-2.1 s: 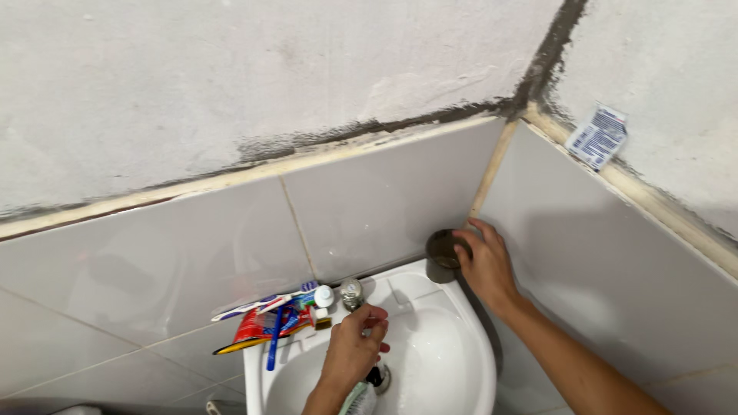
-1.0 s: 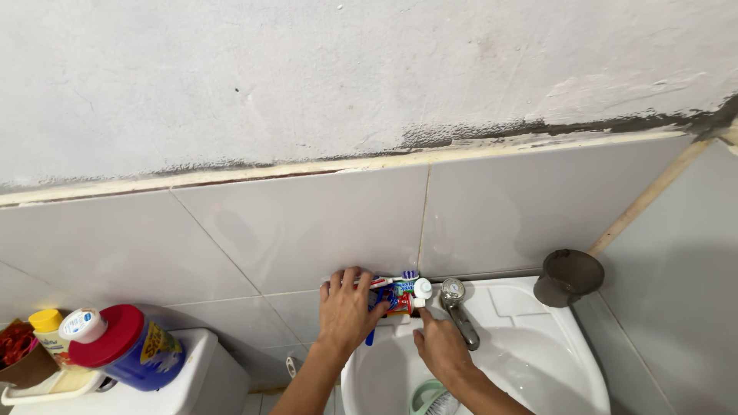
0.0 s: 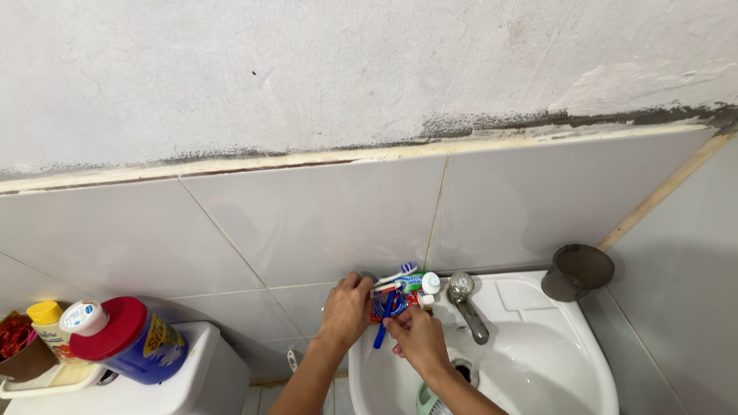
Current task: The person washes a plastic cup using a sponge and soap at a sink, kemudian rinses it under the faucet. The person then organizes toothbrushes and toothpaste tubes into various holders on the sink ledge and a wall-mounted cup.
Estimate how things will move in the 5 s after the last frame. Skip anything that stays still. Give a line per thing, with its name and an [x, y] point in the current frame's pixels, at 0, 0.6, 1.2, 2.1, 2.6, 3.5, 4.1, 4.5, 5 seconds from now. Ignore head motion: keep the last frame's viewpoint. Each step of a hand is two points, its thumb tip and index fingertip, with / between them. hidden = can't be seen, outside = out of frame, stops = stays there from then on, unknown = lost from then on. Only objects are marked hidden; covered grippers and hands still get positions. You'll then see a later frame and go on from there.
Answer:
blue disposable razor: [385, 319] [385, 319] [385, 319] [385, 319] [385, 319] [390, 306] [456, 316] [527, 294] [522, 346]
purple and white toothbrush: [376, 284] [374, 285] [406, 307] [389, 304] [358, 336] [364, 323] [440, 355] [458, 381] [463, 372]
red toothpaste pouch: [394, 305] [394, 305] [394, 305] [394, 305] [394, 305] [368, 298] [468, 357] [482, 398] [487, 383]
mini red and white toothpaste tube: [386, 287] [390, 290] [406, 295] [371, 319] [351, 332] [357, 325] [394, 343] [418, 356] [450, 371]
left hand: [368, 299]/[369, 289] [385, 305]/[379, 292] [405, 341]/[404, 318] [408, 328]/[396, 321] [362, 328]/[361, 314] [370, 321]/[370, 321] [440, 366]/[437, 366] [463, 396]/[450, 384] [463, 385]/[456, 378]
right hand: [386, 322]/[395, 329] [417, 317]/[421, 321] [432, 289]/[399, 301] [410, 333]/[404, 325] [397, 311]/[385, 299] [405, 307]/[397, 288] [467, 342]/[467, 331] [514, 309]/[523, 322] [515, 345]/[506, 353]

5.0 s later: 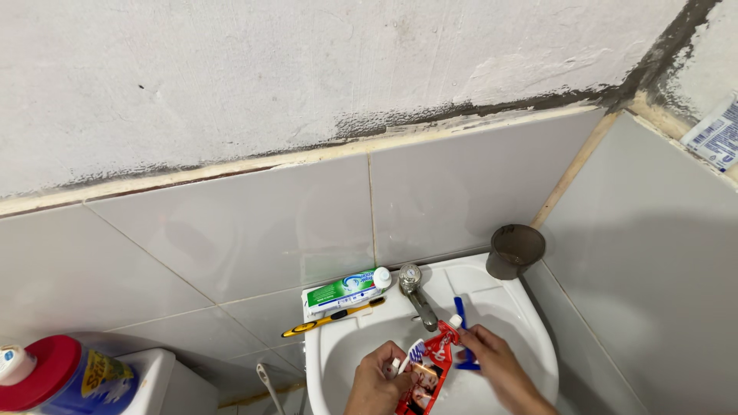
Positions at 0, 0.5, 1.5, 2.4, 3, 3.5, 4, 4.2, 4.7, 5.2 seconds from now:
blue disposable razor: [464, 331] [459, 315] [416, 343] [422, 371] [452, 347] [499, 274] [521, 242] [513, 241] stops
purple and white toothbrush: [406, 364] [414, 365] [322, 370] [335, 374] [356, 366] [384, 347] [397, 337] [396, 338] [322, 356] [327, 385]
red toothpaste pouch: [428, 371] [437, 375] [360, 384] [373, 387] [394, 380] [423, 363] [432, 348] [432, 347] [359, 356] [355, 373]
left hand: [413, 376]/[407, 371] [422, 375]/[415, 369] [335, 344]/[333, 352] [345, 344]/[341, 360] [369, 339]/[365, 350] [399, 323]/[398, 331] [412, 310]/[407, 321] [413, 311]/[409, 320] [330, 320]/[324, 336] [318, 326]/[331, 327]
right hand: [464, 330]/[458, 339] [450, 336]/[446, 330] [422, 357]/[417, 346] [429, 351]/[426, 335] [454, 341]/[452, 327] [519, 253]/[519, 239] [535, 230]/[531, 217] [540, 230]/[532, 218] [390, 307]/[375, 292] [377, 284]/[369, 275]

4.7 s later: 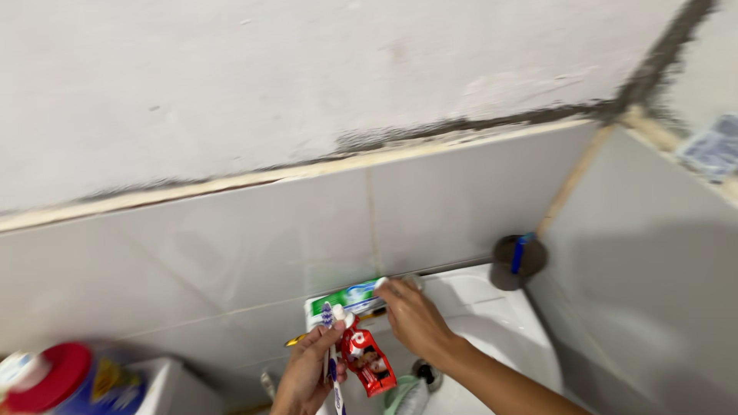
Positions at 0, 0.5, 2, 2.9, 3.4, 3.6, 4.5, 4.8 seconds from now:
purple and white toothbrush: [332, 357] [333, 388] [363, 379] [342, 302] [353, 294] [347, 299] stops
red toothpaste pouch: [368, 359] [362, 376] [392, 383] [337, 304] stops
large green and white toothpaste tube: [348, 300] [345, 298] [453, 379] [430, 378] [436, 382] [440, 382] [430, 367] [456, 345]
left hand: [340, 322]/[334, 338] [328, 328]/[341, 330] [364, 333]/[377, 343] [373, 307]/[368, 277] [355, 297]/[356, 283] [375, 351]/[377, 347] [427, 367]/[408, 342] [459, 365]/[436, 355]
right hand: [398, 312]/[384, 297] [386, 289]/[378, 280] [423, 348]/[426, 347] [419, 348]/[420, 350] [425, 350]/[422, 352] [423, 351]/[421, 353] [443, 339]/[440, 330] [474, 325]/[477, 322]

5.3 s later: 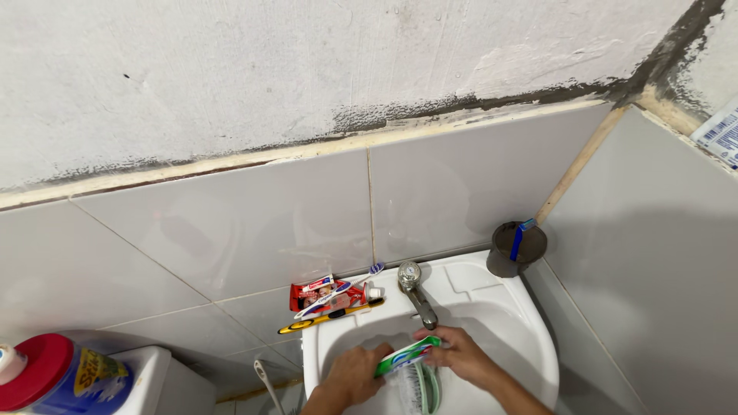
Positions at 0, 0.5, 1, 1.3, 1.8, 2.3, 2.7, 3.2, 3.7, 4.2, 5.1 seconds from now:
large green and white toothpaste tube: [408, 355] [413, 374] [375, 328] [373, 305] [405, 324] [416, 324] [425, 368] [416, 322] [419, 325] [413, 327] [415, 331]
left hand: [384, 381]/[385, 355] [411, 383]/[395, 380] [379, 340]/[369, 341] [379, 325]/[368, 299] [408, 388]/[406, 346] [425, 369]/[421, 363] [401, 396]/[405, 387] [424, 355]/[424, 358] [418, 370]/[430, 328] [413, 350]/[417, 358] [413, 339]/[418, 361]
right hand: [428, 350]/[416, 337] [413, 293]/[400, 268] [398, 280]/[415, 269] [401, 268]/[398, 249] [428, 290]/[427, 267] [424, 294]/[421, 282] [556, 193]/[555, 253] [401, 294]/[410, 296] [414, 297]/[419, 299] [449, 297]/[446, 286] [433, 291]/[441, 287]

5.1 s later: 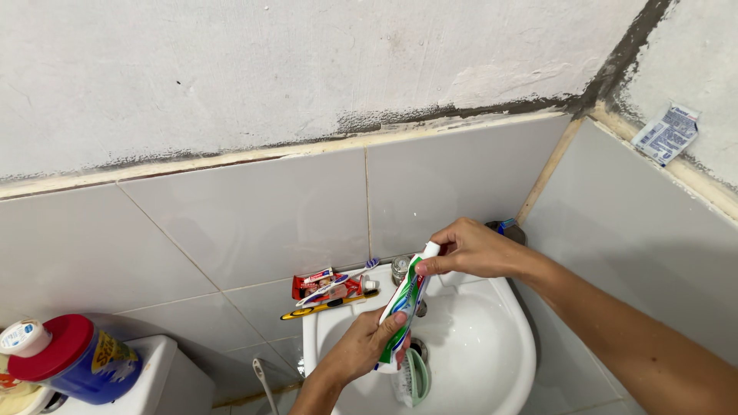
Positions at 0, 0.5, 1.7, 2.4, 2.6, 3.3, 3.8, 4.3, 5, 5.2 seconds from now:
left hand: [403, 313]/[408, 335] [405, 302]/[418, 302] [400, 254]/[397, 246] [404, 299]/[406, 303] [402, 298]/[409, 300] [390, 288]/[393, 288] [406, 325]/[402, 322] [404, 314]/[407, 312] [397, 292]/[396, 296] [401, 292]/[402, 298]
right hand: [420, 271]/[427, 271] [400, 287]/[397, 269] [406, 314]/[400, 309] [412, 306]/[413, 308] [410, 294]/[415, 302] [407, 332]/[398, 325] [414, 308]/[408, 309] [411, 310]/[406, 302] [405, 294]/[402, 294] [406, 286]/[402, 280]

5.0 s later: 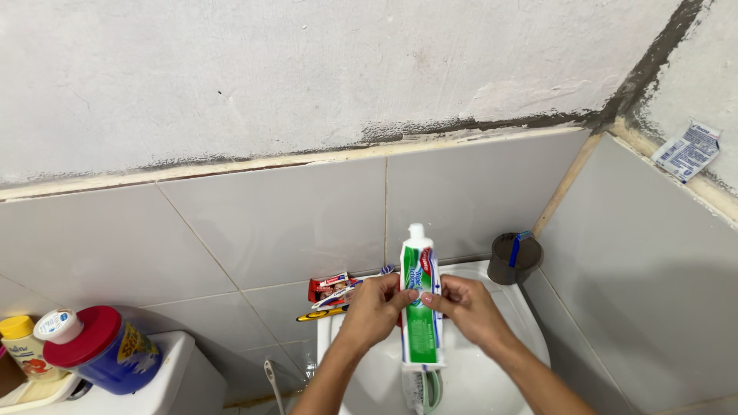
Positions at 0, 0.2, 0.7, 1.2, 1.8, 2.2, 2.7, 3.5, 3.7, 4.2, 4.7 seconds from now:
large green and white toothpaste tube: [420, 301] [424, 307] [414, 291] [416, 305] [419, 305] [424, 306] [390, 273] [419, 312] [429, 298] [429, 293] [447, 305]
left hand: [416, 295]/[414, 299] [420, 295]/[420, 301] [404, 280]/[412, 280] [411, 315]/[413, 307] [411, 320]/[416, 320] [418, 314]/[421, 315] [401, 288]/[411, 285] [425, 271]/[425, 278] [415, 260]/[420, 269] [417, 254]/[414, 258] [427, 259]/[425, 265]
right hand: [423, 297]/[419, 297] [424, 290]/[420, 284] [425, 332]/[420, 328] [422, 308]/[417, 306] [426, 311]/[417, 295] [427, 315]/[424, 275] [442, 294]/[445, 298] [441, 284]/[432, 281] [439, 272]/[447, 283] [431, 257]/[434, 262] [430, 260]/[443, 277]

